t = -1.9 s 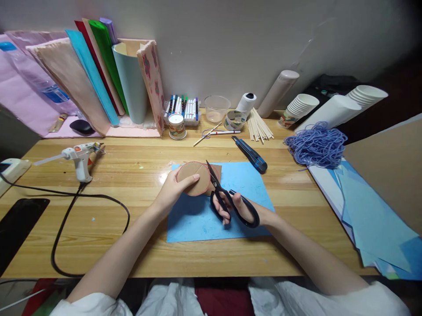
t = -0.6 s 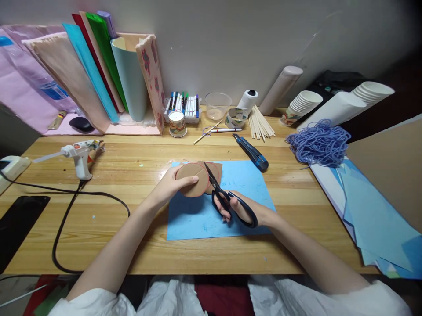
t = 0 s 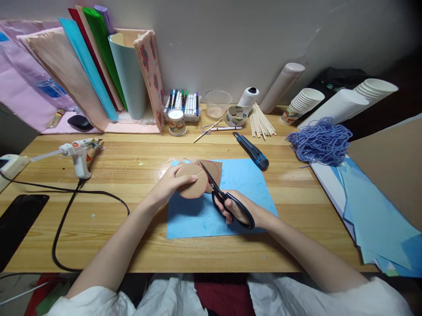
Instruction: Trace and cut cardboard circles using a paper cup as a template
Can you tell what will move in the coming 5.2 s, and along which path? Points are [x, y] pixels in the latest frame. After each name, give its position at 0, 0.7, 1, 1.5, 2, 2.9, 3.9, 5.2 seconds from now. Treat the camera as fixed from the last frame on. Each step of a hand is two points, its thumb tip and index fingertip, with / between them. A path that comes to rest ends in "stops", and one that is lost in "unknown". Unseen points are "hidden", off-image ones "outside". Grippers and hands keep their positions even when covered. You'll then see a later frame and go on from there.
black scissors: [220, 194] [222, 195] [221, 198] [220, 198] [226, 182] [219, 190] stops
cardboard circle: [191, 181] [186, 187] [189, 191] [187, 193] [194, 179] [197, 174] [190, 174] [191, 177]
left hand: [199, 177]/[198, 173] [194, 185]/[195, 183] [198, 191]/[198, 189] [194, 192]/[197, 191] [202, 180]/[201, 177] [204, 173]/[201, 170] [203, 174]/[198, 168] [205, 180]/[202, 176]
right hand: [228, 201]/[224, 209] [236, 205]/[229, 211] [234, 206]/[226, 216] [222, 213]/[228, 213] [241, 185]/[221, 199] [222, 190]/[212, 207] [220, 202]/[221, 209] [219, 204]/[226, 206]

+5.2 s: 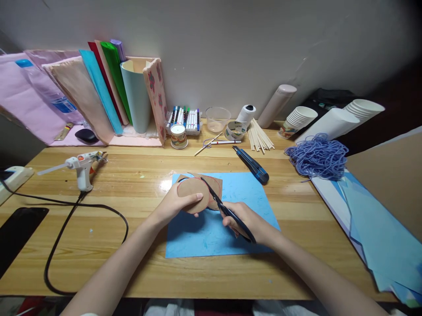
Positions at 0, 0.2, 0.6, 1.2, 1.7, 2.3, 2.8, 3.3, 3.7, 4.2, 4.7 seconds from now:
black scissors: [223, 207] [224, 205] [223, 209] [224, 210] [246, 174] [239, 176] [237, 186] [219, 206] [224, 203] [227, 199] [230, 197]
cardboard circle: [193, 195] [193, 194] [196, 199] [195, 199] [162, 176] stops
cardboard piece with red traced circle: [214, 189] [214, 189] [214, 189] [214, 189] [214, 189] [193, 175] [186, 169] [194, 179] [193, 175] [198, 176] [206, 179]
left hand: [206, 196]/[203, 191] [205, 195]/[203, 191] [209, 201]/[206, 194] [208, 200]/[205, 194] [169, 172]/[150, 163] [196, 185]/[186, 192] [186, 172]/[187, 181] [202, 185]/[201, 194] [201, 182]/[203, 195] [200, 182]/[196, 191] [206, 189]/[199, 201]
right hand: [220, 221]/[228, 223] [233, 215]/[226, 222] [236, 218]/[224, 228] [221, 223]/[228, 226] [239, 176]/[249, 184] [234, 180]/[242, 186] [239, 185]/[225, 198] [224, 206]/[207, 219] [228, 206]/[218, 219] [230, 206]/[226, 213] [240, 209]/[224, 212]

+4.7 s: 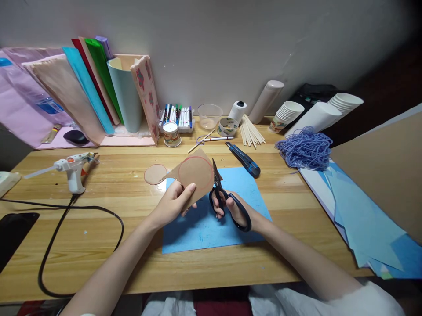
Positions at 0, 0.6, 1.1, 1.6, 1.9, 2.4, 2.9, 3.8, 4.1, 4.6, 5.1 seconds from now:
cardboard piece with red traced circle: [195, 174] [191, 171] [195, 174] [195, 177] [198, 179] [191, 174] [185, 179] [191, 183] [191, 181] [192, 183] [191, 179]
left hand: [198, 184]/[193, 197] [187, 174]/[182, 183] [190, 177]/[184, 188] [188, 177]/[178, 191] [191, 179]/[182, 191] [177, 169]/[174, 174] [184, 177]/[187, 189] [186, 180]/[189, 177] [185, 179]/[188, 174] [186, 180]/[188, 176] [182, 173]/[185, 170]
right hand: [230, 201]/[217, 206] [227, 199]/[218, 207] [222, 197]/[219, 206] [232, 198]/[212, 207] [227, 200]/[213, 207] [225, 198]/[222, 207] [226, 202]/[214, 214] [216, 201]/[218, 215] [229, 201]/[215, 215] [221, 204]/[219, 213] [224, 204]/[214, 214]

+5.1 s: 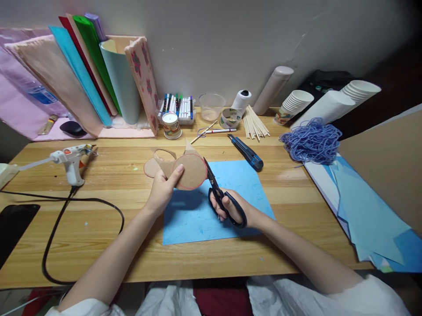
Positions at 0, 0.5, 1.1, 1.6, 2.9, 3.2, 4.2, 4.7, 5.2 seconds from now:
black scissors: [218, 190] [219, 190] [218, 193] [218, 193] [218, 193] [218, 195] [212, 186] [207, 183] [208, 187]
cardboard piece with red traced circle: [190, 171] [194, 177] [191, 177] [189, 177] [187, 171] [192, 179] [188, 171] [179, 168] [184, 172]
curved cardboard offcut: hidden hidden hidden hidden hidden hidden hidden [201, 147] [211, 156]
left hand: [182, 166]/[185, 162] [188, 170]/[191, 168] [186, 167]/[187, 166] [186, 166]/[186, 167] [189, 170]/[189, 176] [196, 178]/[197, 183] [189, 168]/[190, 172] [180, 161]/[180, 172] [181, 164]/[184, 171]
right hand: [225, 198]/[215, 208] [223, 199]/[216, 207] [231, 202]/[214, 210] [219, 201]/[221, 210] [220, 201]/[215, 209] [229, 206]/[210, 208] [225, 192]/[207, 203] [207, 191]/[208, 197] [222, 194]/[202, 204]

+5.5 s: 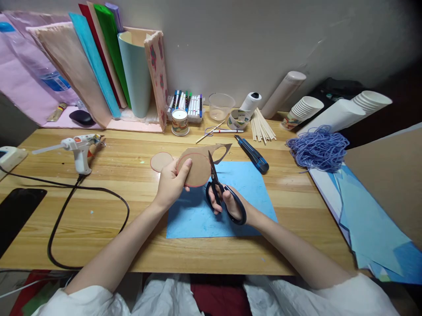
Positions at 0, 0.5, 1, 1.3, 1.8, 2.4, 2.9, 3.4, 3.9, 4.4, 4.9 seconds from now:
curved cardboard offcut: [220, 153] [224, 164] [220, 163] [221, 163] [222, 171] [221, 170] [218, 171] [219, 176] [214, 170] stops
left hand: [194, 160]/[192, 168] [193, 158]/[181, 176] [183, 154]/[178, 169] [200, 165]/[205, 174] [205, 171]/[204, 183] [202, 169]/[198, 177] [198, 169]/[197, 173] [200, 173]/[196, 182] [191, 162]/[186, 173] [198, 170]/[189, 181] [191, 157]/[188, 170]
right hand: [227, 193]/[212, 202] [237, 195]/[210, 203] [221, 194]/[219, 203] [221, 193]/[212, 204] [222, 194]/[210, 203] [234, 194]/[212, 205] [225, 196]/[220, 204] [237, 191]/[213, 206] [227, 191]/[222, 206] [231, 193]/[216, 206] [233, 192]/[217, 204]

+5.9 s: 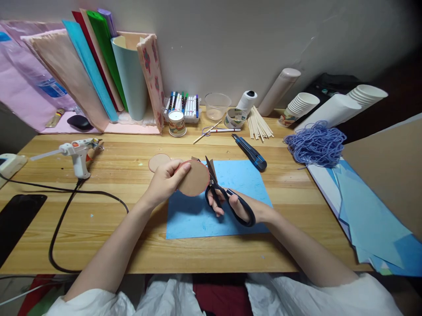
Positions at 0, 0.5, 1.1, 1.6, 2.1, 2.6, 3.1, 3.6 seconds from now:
black scissors: [219, 188] [218, 189] [231, 166] [233, 157] [239, 158] [219, 177] [216, 181] [217, 183]
cardboard piece with red traced circle: [193, 177] [189, 178] [189, 172] [190, 167] [191, 161] [185, 165] [192, 172] [192, 173]
left hand: [190, 164]/[180, 179] [188, 163]/[177, 179] [188, 160]/[187, 164] [185, 164]/[186, 155] [188, 162]/[184, 151] [193, 165]/[187, 155] [191, 166]/[192, 163] [195, 168]/[196, 163]
right hand: [236, 196]/[214, 208] [226, 203]/[222, 206] [229, 165]/[223, 178] [235, 163]/[235, 157] [231, 159]/[234, 160] [237, 186]/[206, 190] [229, 190]/[206, 195] [235, 191]/[208, 199]

